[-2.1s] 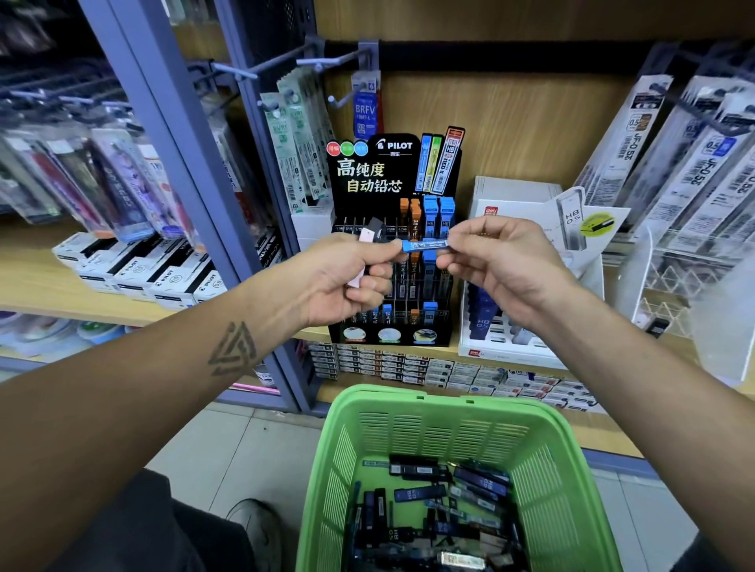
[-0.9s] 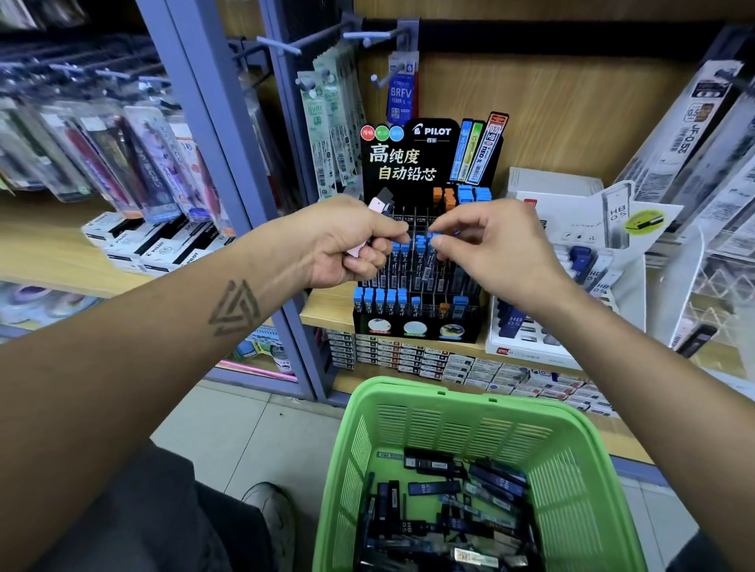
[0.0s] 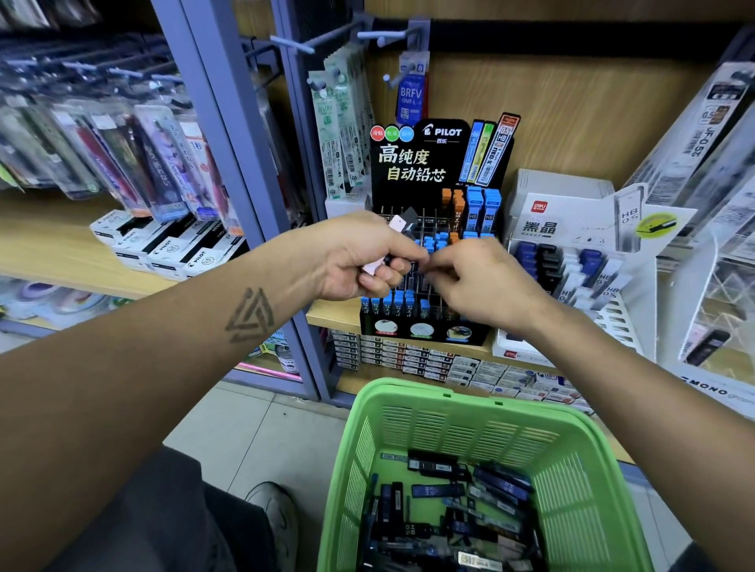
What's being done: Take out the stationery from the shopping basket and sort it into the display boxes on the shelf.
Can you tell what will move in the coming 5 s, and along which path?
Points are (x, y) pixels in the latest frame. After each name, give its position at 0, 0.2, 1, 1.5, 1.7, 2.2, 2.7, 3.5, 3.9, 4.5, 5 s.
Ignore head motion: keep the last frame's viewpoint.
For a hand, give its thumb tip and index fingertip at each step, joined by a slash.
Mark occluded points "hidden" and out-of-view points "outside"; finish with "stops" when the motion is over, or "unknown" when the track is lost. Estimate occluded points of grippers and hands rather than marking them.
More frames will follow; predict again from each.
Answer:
black lead case: hidden (428, 242) (459, 277) (530, 277) (581, 287) outside (745, 361) hidden hidden hidden hidden
black lead case: hidden hidden hidden hidden hidden (726, 278) (714, 327) (706, 347) (720, 339) (740, 359) (741, 360)
black lead case: hidden hidden hidden hidden hidden hidden hidden (659, 357) (661, 323) (665, 320) (667, 328)
pale pink lead case: (385, 243) (399, 258) (411, 268) (498, 240) (548, 255) (684, 276) (677, 320) (658, 319) (649, 318) (651, 316) (657, 322)
left hand: (425, 262)/(424, 265) (437, 282)/(447, 289) (456, 281)/(473, 285) (535, 264)/(530, 278) (592, 269)/(579, 289) (735, 290)/(718, 292) (724, 342)/(708, 337) (696, 351)/(696, 347) (683, 353)/(683, 338) (675, 346)/(689, 341) (677, 360)/(687, 346)
right hand: (438, 264)/(418, 264) (442, 237)/(429, 226) (467, 252)/(458, 243) (542, 292)/(545, 282) (581, 307)/(587, 284) outside outside (731, 343)/(733, 329) (740, 352)/(737, 324) outside/(751, 329) outside/(751, 335)

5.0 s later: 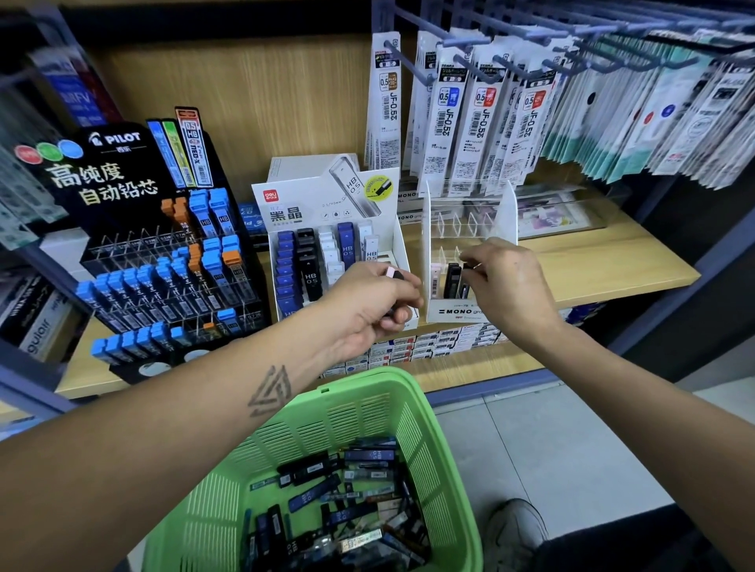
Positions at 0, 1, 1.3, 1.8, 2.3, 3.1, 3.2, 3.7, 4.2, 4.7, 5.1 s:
black lead case: (398, 277) (422, 292) (434, 290) (443, 275) (451, 281) stops
pale pink lead case: (389, 275) (372, 289) (382, 275) (388, 282) (394, 313) (409, 312) (415, 303) (460, 264) (439, 283) stops
left hand: (412, 302)/(416, 288) (399, 298)/(400, 289) (404, 295)/(405, 289) (415, 281)/(416, 280) (408, 298)/(426, 304) (410, 319)/(431, 311) (414, 313)/(431, 304) (410, 319)/(423, 283) (388, 344)/(404, 323) (391, 344)/(406, 324) (296, 436)/(310, 425)
right hand: (470, 267)/(464, 260) (437, 310)/(438, 289) (421, 308)/(425, 287) (451, 267)/(452, 251) (463, 270)/(459, 262) (419, 293)/(417, 282) (424, 294)/(423, 280) (469, 252)/(468, 240) (444, 279)/(441, 277) (446, 288)/(438, 291) (357, 411)/(340, 411)

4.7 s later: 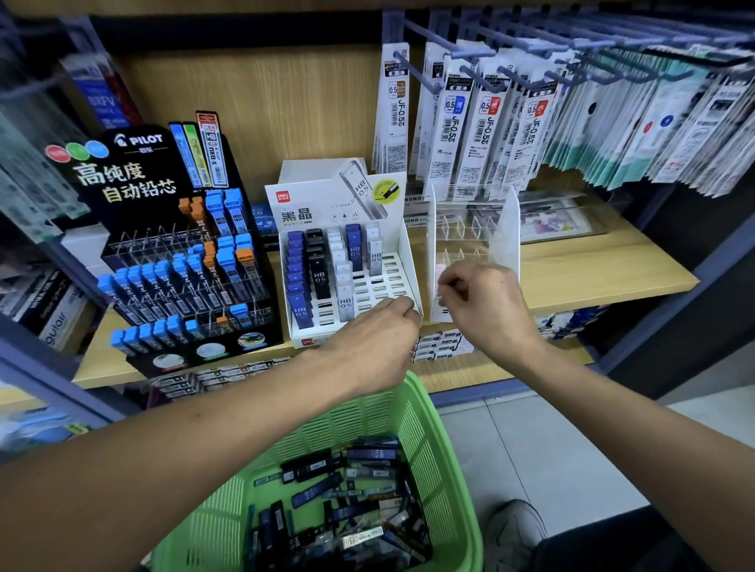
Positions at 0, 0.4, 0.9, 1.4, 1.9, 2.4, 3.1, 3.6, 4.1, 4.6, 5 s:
bunch of assorted lead cases: hidden hidden hidden hidden (334, 546) (323, 515) (311, 511) (305, 511) (305, 514) (300, 523) (293, 507)
translucent white HB lead case: hidden hidden hidden hidden hidden hidden hidden (295, 476) (296, 470) (297, 505) (284, 494)
left hand: (395, 341)/(410, 323) (302, 429)/(315, 419) outside/(287, 524) outside/(310, 520) (320, 565)/(311, 516) (333, 512)/(329, 514) (325, 492)/(314, 500) (314, 499)/(305, 496) (324, 499)/(319, 491) (318, 505)/(323, 503) (297, 478)/(300, 473)
right hand: (449, 288)/(442, 290) (360, 407)/(344, 407) (380, 551)/(361, 506) (365, 570)/(350, 518) (351, 563)/(348, 516) (338, 538)/(337, 521) (333, 542)/(312, 513) (352, 491)/(344, 468) (310, 482)/(305, 468) (312, 481)/(274, 476) (307, 477)/(294, 469)

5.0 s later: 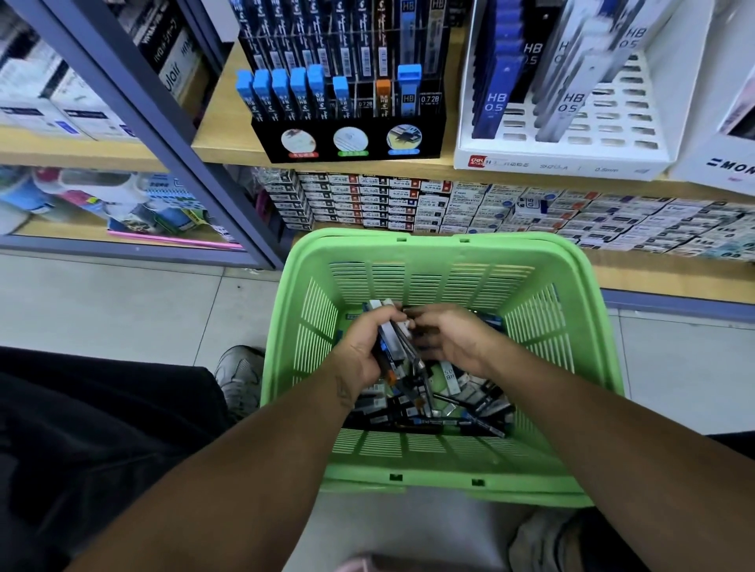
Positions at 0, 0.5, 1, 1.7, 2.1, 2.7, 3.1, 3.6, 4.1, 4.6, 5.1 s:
bunch of assorted lead cases: (395, 348) (387, 335) (385, 329) (373, 323) (401, 332) (430, 244) (534, 52) (605, 59) (703, 6) outside (743, 58)
translucent white HB lead case: (389, 334) (382, 327) (384, 323) (379, 323) (398, 337) (427, 246) (538, 37) (611, 41) outside outside (748, 44)
left hand: (405, 323)/(409, 320) (391, 315)/(396, 312) (389, 312)/(386, 294) (395, 317)/(390, 306) (427, 337)/(429, 327) (477, 244)/(480, 243) (610, 49)/(642, 33) (679, 44)/(675, 40) outside outside outside
right hand: (415, 326)/(400, 315) (421, 357)/(399, 337) (382, 373)/(382, 328) (414, 351)/(396, 332) (443, 317)/(399, 262) (488, 186)/(482, 192) outside outside outside outside outside

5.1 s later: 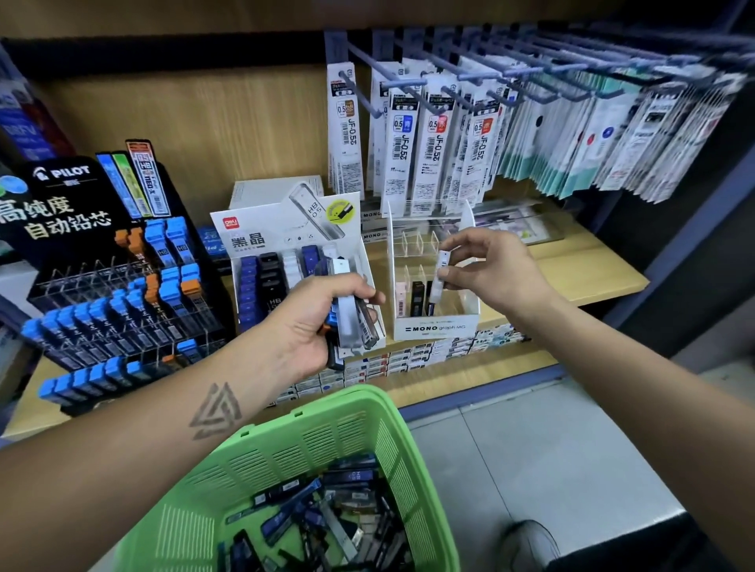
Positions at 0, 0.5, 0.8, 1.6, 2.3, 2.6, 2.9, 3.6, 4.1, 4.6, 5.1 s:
bunch of assorted lead cases: (348, 314) (355, 322) (359, 327) (357, 339) (353, 329) (357, 323) (354, 327) (363, 339) (355, 330) (322, 307) (295, 304)
slim grey lead case: (439, 276) (451, 297) (447, 300) hidden hidden hidden (444, 299) stops
slim grey lead case: hidden hidden hidden (380, 307) (390, 301) (394, 322) (442, 264) (453, 295) hidden hidden hidden
clear orange-capped lead case: hidden hidden hidden hidden hidden hidden hidden hidden (380, 341) (351, 314) (334, 286)
translucent white HB lead case: (347, 308) (358, 316) (361, 321) (360, 334) (354, 325) (360, 321) (359, 323) (365, 334) (360, 325) (327, 303) (302, 297)
left hand: (375, 301)/(375, 294) (385, 315)/(387, 308) (388, 321)/(388, 317) (388, 333)/(391, 322) (381, 319)/(384, 315) (390, 317)/(380, 304) (395, 316)/(377, 302) (393, 333)/(389, 314) (386, 312)/(372, 309) (354, 286)/(353, 284) (329, 271)/(330, 272)
right hand: (444, 271)/(446, 253) (453, 287)/(456, 281) (452, 289)/(450, 287) (383, 295)/(377, 284) (393, 284)/(400, 283) (397, 336)/(380, 303) (439, 261)/(440, 244) (463, 290)/(457, 282) (372, 328)/(374, 308) (345, 319)/(330, 283) (334, 272)/(331, 251)

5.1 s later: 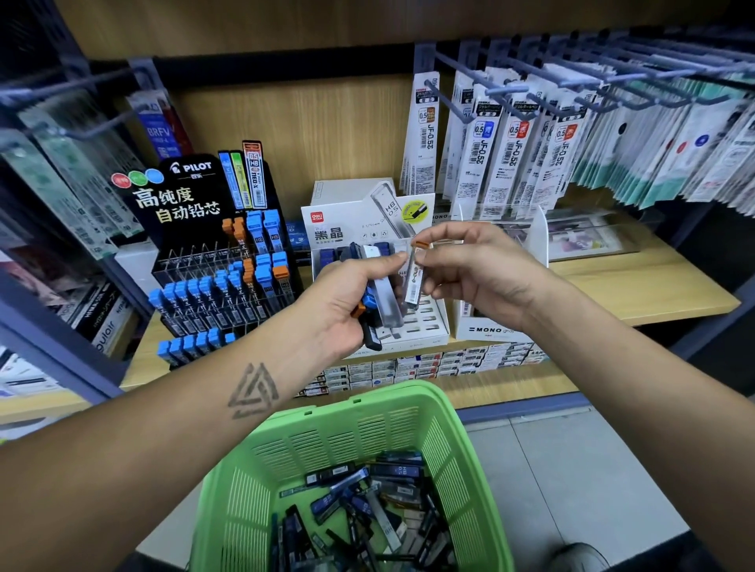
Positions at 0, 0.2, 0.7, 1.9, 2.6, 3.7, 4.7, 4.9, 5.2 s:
bunch of assorted lead cases: (375, 292) (363, 289) (257, 293) (226, 305) (271, 304) (334, 281) (333, 294) stops
clear orange-capped lead case: (414, 278) (412, 272) (314, 294) (288, 318) hidden hidden hidden hidden hidden
translucent white HB lead case: (382, 287) (368, 279) (257, 272) (227, 290) (275, 294) (420, 263) (402, 272) (393, 281) hidden
left hand: (410, 264)/(408, 266) (398, 260)/(395, 262) (283, 244)/(274, 257) (258, 259)/(251, 272) (304, 263)/(301, 275) (356, 253)/(356, 251) (350, 272)/(358, 266) (352, 273)/(360, 267) (344, 272)/(362, 261)
right hand: (415, 265)/(413, 246) (422, 252)/(423, 243) (319, 278)/(313, 269) (290, 303)/(282, 293) (261, 305)/(283, 286) (419, 248)/(414, 235) (411, 248)/(399, 239) (362, 248)/(362, 242) (341, 287)/(344, 261)

